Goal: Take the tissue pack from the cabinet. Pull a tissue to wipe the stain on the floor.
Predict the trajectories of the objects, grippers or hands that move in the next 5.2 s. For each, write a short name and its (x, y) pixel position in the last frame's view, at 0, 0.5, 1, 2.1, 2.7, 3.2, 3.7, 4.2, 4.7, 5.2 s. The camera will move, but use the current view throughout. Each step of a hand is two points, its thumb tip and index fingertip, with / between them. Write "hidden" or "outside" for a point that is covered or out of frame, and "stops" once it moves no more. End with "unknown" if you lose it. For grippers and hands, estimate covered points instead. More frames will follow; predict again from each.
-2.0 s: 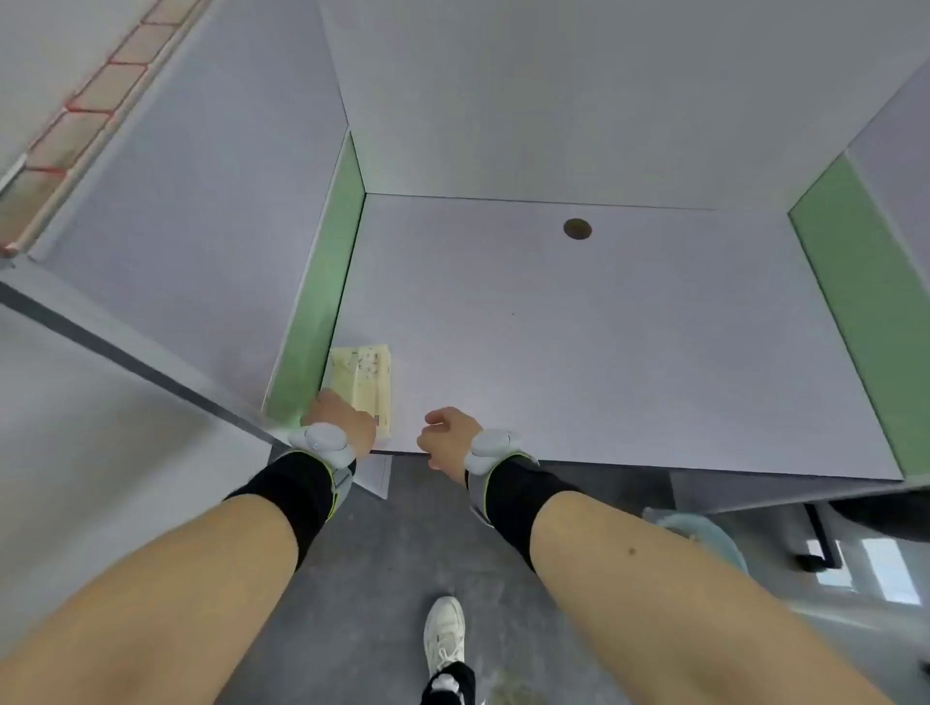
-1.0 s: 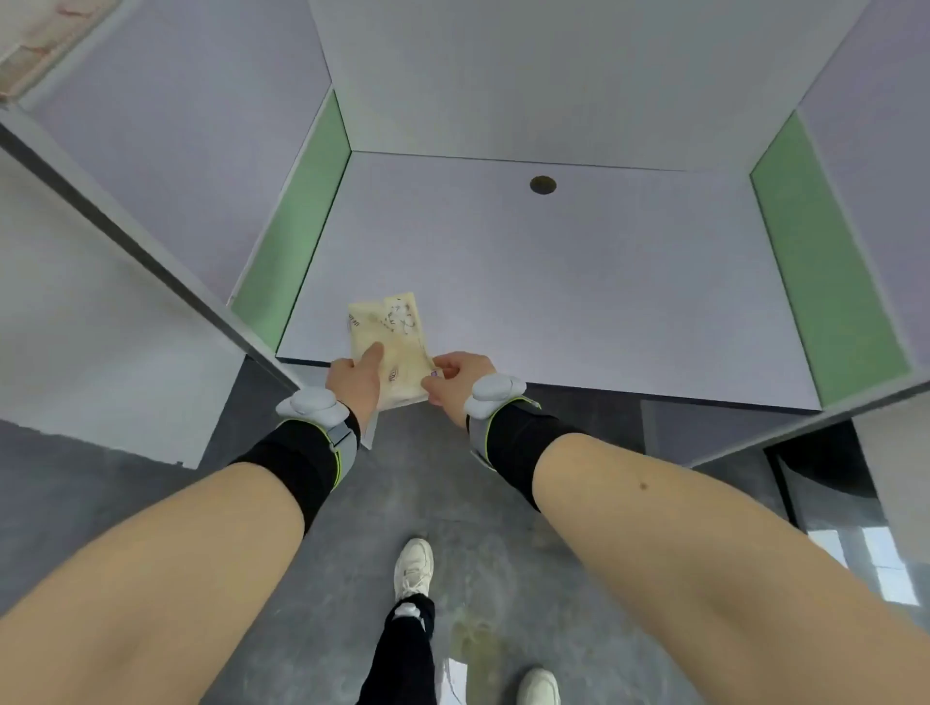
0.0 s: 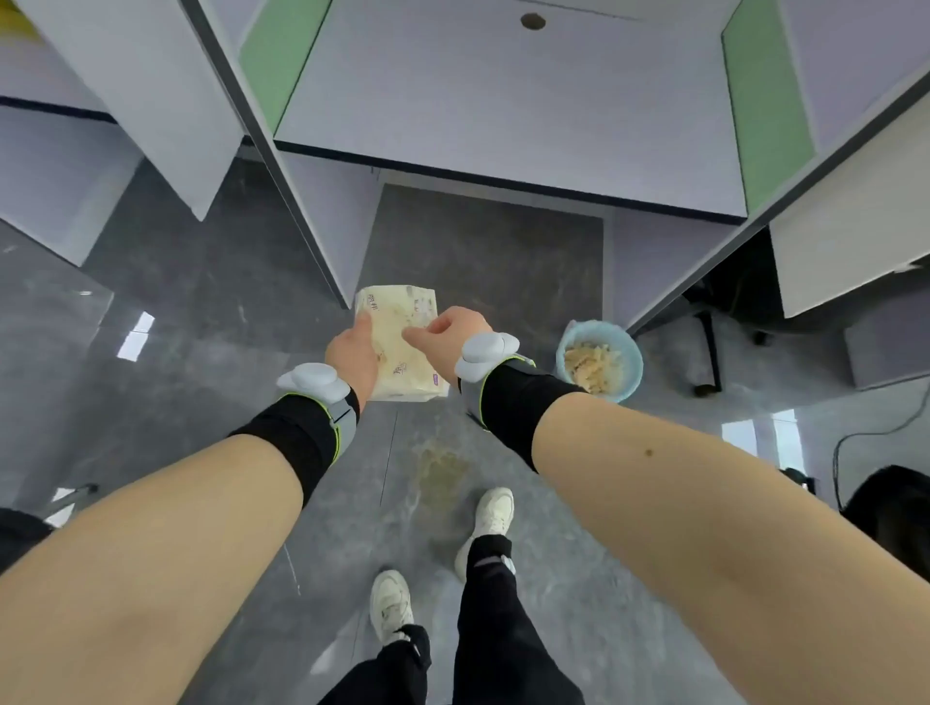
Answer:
yellow soft tissue pack: (400, 343) (393, 439) (415, 460) (415, 445) (412, 453) (407, 449) (400, 444) (390, 439) (398, 439) (407, 438)
white paper tissue: hidden hidden hidden hidden hidden (415, 451) (423, 437) (424, 430) (456, 435) (466, 455)
left hand: (363, 309)/(381, 343) (357, 413)/(375, 440) (386, 439)/(398, 452) (397, 426)/(403, 439) (396, 435)/(400, 443) (391, 435)/(394, 441) (386, 430)/(388, 436) (376, 428)/(380, 436) (384, 427)/(387, 438) (395, 425)/(399, 435)
right hand: (407, 327)/(432, 342) (420, 442)/(421, 439) (435, 470)/(423, 462) (427, 442)/(427, 447) (425, 450)/(426, 454) (419, 445)/(420, 450) (436, 425)/(438, 429) (448, 420)/(447, 417) (464, 431)/(460, 427) (460, 474)/(455, 468)

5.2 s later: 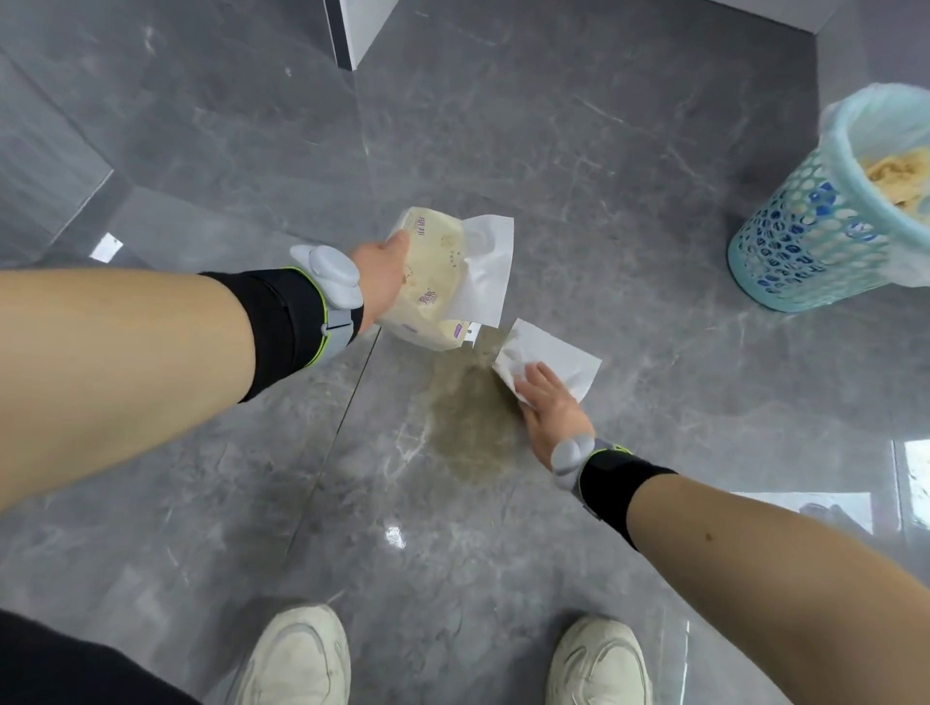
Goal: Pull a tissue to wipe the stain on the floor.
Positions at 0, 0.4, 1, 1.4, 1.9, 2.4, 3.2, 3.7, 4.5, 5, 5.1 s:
yellow soft tissue pack: (427, 278) (435, 284) (432, 284) (440, 282) (431, 288) (449, 290) (450, 287) (445, 295) (398, 283) (407, 284) (418, 285)
white paper tissue: (548, 363) (525, 410) (515, 425) (497, 420) (502, 394) (491, 457) (490, 455) (443, 511) (475, 327) (427, 430) (442, 440)
white paper tissue: (484, 269) (491, 279) (490, 280) (496, 280) (490, 286) (508, 289) (508, 287) (502, 293) (452, 273) (464, 277) (476, 281)
left hand: (402, 231)/(408, 269) (412, 240)/(418, 273) (410, 238)/(414, 271) (415, 236)/(421, 273) (409, 242)/(413, 278) (431, 242)/(431, 276) (432, 238)/(432, 274) (426, 248)/(426, 284) (374, 240)/(378, 273) (384, 238)/(384, 275) (397, 240)/(397, 277)
right hand: (528, 403)/(517, 389) (502, 452)/(489, 435) (542, 386)/(555, 361) (507, 441)/(514, 434) (526, 403)/(515, 399) (510, 451)/(498, 448) (504, 464)/(508, 462) (465, 503)/(454, 503) (491, 328)/(487, 324) (443, 430)/(431, 429) (456, 427)/(442, 423)

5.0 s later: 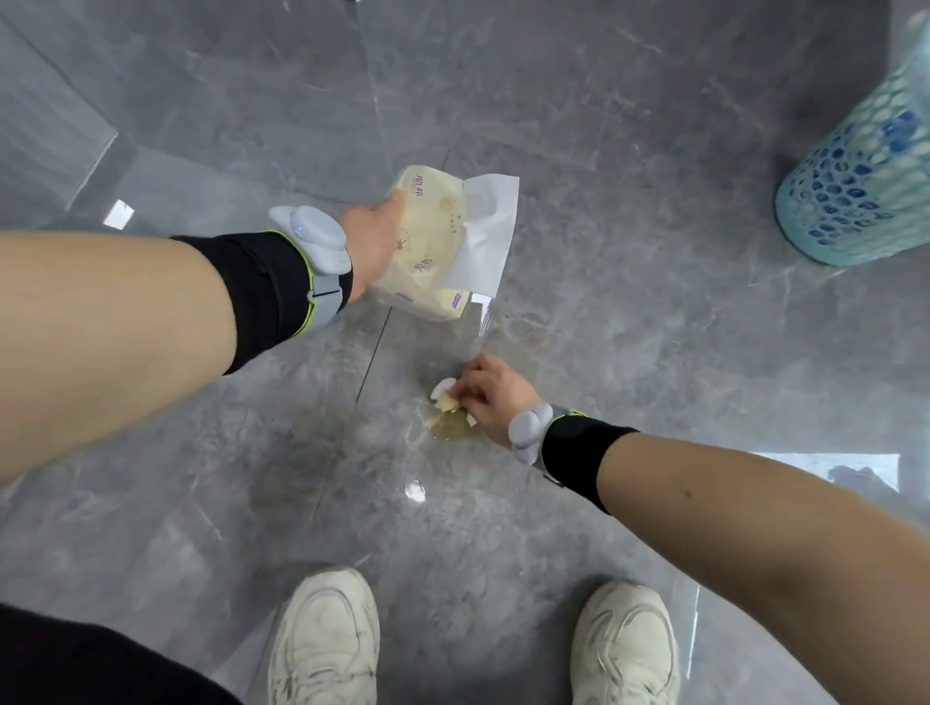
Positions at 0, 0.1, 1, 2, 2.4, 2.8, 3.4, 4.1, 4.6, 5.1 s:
yellow soft tissue pack: (426, 243) (437, 243) (442, 243) (419, 250) (423, 252) (424, 249) (437, 253) (391, 249) (452, 242) (463, 245)
white paper tissue: (449, 397) (465, 408) (458, 423) (437, 353) (476, 330) (583, 305) (376, 468) (520, 284) (475, 483) (553, 427)
white paper tissue: (487, 234) (500, 238) (510, 240) (484, 245) (484, 246) (484, 242) (503, 249) (454, 238) (517, 239) (528, 244)
left hand: (399, 192)/(400, 234) (414, 193)/(414, 236) (419, 186)/(420, 233) (397, 196)/(403, 235) (401, 199)/(404, 236) (400, 195)/(405, 231) (414, 195)/(414, 240) (366, 194)/(372, 233) (433, 186)/(429, 231) (448, 190)/(442, 232)
right hand: (466, 397)/(454, 395) (479, 394)/(465, 390) (467, 433)/(463, 431) (436, 372)/(448, 377) (480, 350)/(482, 344) (586, 317)/(583, 317) (369, 486)/(394, 482) (528, 303)/(522, 304) (495, 472)/(483, 480) (561, 438)/(562, 441)

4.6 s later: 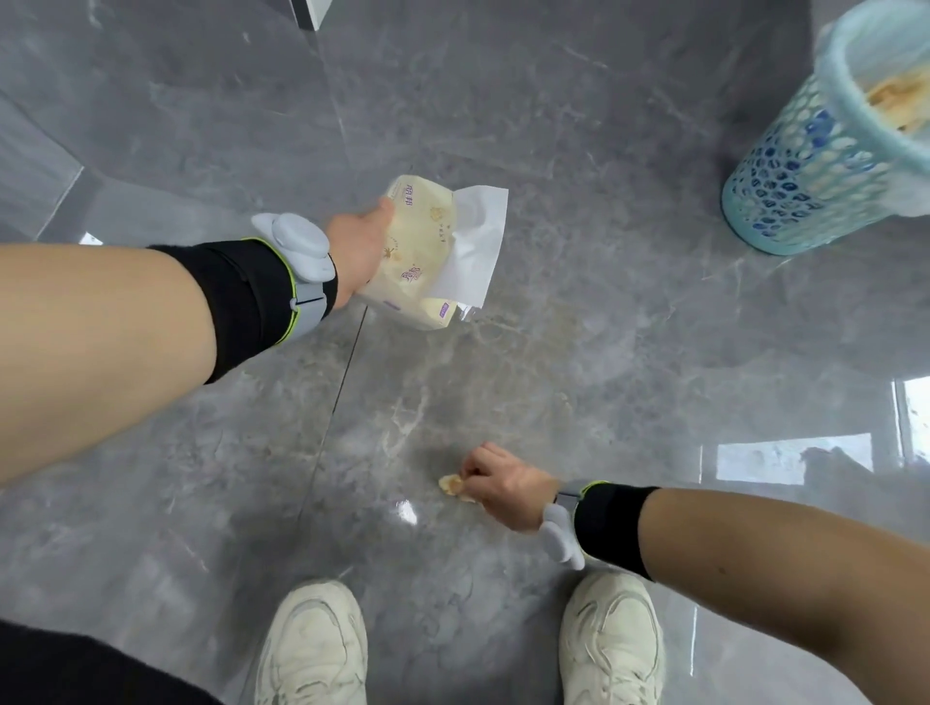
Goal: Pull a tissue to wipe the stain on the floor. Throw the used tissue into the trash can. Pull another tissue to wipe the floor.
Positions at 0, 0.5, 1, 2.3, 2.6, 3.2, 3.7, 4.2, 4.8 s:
yellow soft tissue pack: (413, 251) (424, 253) (401, 233) (481, 252) (496, 275) (490, 243) (417, 234) (417, 234) (411, 251)
white paper tissue: (453, 486) (523, 424) (486, 380) (628, 235) (874, 101) outside stops
white paper tissue: (475, 244) (486, 249) (455, 216) (539, 251) (551, 279) (551, 244) (542, 201) (556, 239) (538, 321)
left hand: (390, 198)/(390, 241) (405, 201)/(403, 242) (373, 183)/(375, 228) (469, 191)/(461, 233) (484, 213)/(475, 248) (465, 189)/(468, 229) (381, 180)/(380, 221) (373, 179)/(377, 227) (374, 200)/(380, 239)
right hand: (471, 473)/(461, 482) (533, 434)/(534, 437) (495, 394)/(493, 392) (659, 217)/(656, 212) (924, 74)/outside (554, 200)/(548, 241) (585, 196)/(581, 205) (565, 287)/(558, 254) (518, 378)/(529, 333)

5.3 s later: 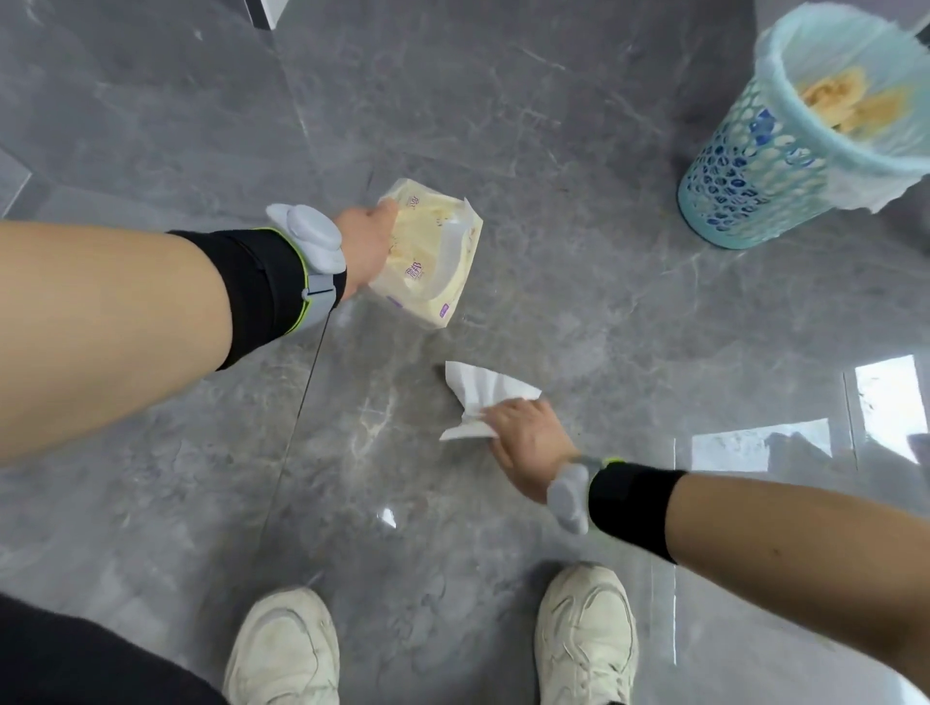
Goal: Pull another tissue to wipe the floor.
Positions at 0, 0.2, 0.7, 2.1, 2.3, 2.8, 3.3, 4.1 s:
yellow soft tissue pack: (426, 251) (423, 253) (412, 253) (382, 256) (375, 253) (344, 258) (353, 249) (358, 248)
white paper tissue: (485, 397) (485, 385) (467, 421) (344, 521) (377, 398) (441, 265) (390, 350) (392, 428)
left hand: (390, 201)/(394, 240) (388, 204)/(394, 240) (376, 200)/(381, 239) (345, 205)/(350, 243) (334, 205)/(343, 243) (299, 208)/(313, 240) (311, 200)/(320, 235) (315, 196)/(326, 231)
right hand: (492, 427)/(479, 411) (500, 360)/(501, 359) (473, 434)/(480, 428) (365, 518)/(353, 516) (387, 416)/(382, 413) (455, 286)/(439, 287) (388, 336)/(381, 337) (423, 430)/(399, 427)

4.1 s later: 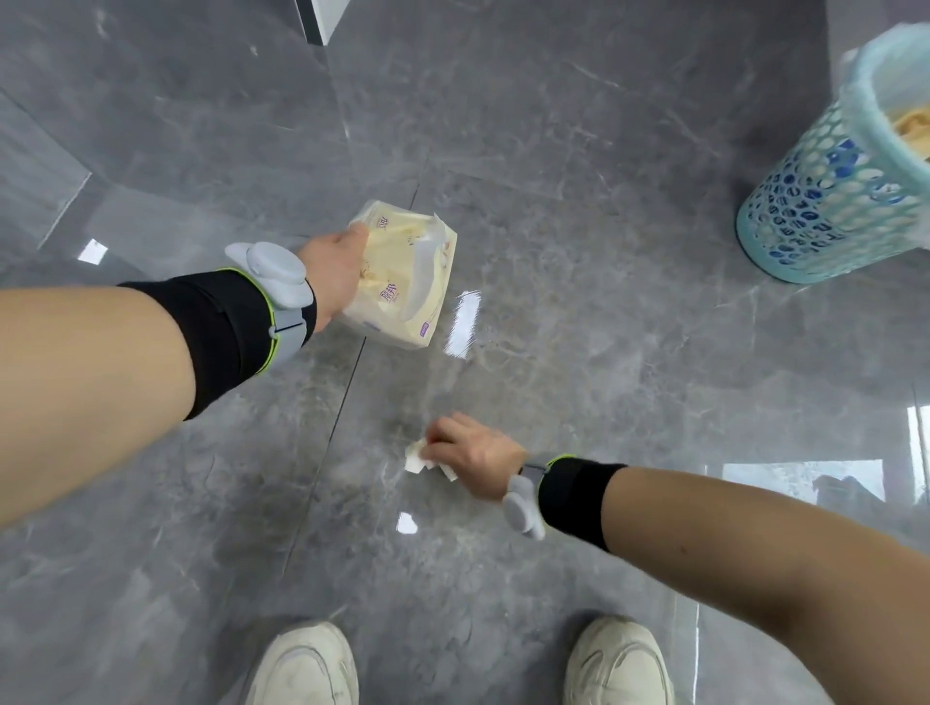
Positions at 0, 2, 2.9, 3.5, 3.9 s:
yellow soft tissue pack: (400, 273) (365, 285) (383, 264) (403, 262) (402, 266)
white paper tissue: (423, 458) (427, 264) (406, 375) (504, 335) (498, 330)
left hand: (360, 220)/(369, 254) (328, 231)/(328, 267) (344, 212)/(349, 245) (364, 207)/(371, 242) (363, 209)/(370, 243)
right hand: (455, 462)/(430, 458) (447, 294)/(430, 269) (431, 379)/(414, 377) (493, 358)/(515, 334) (513, 347)/(507, 341)

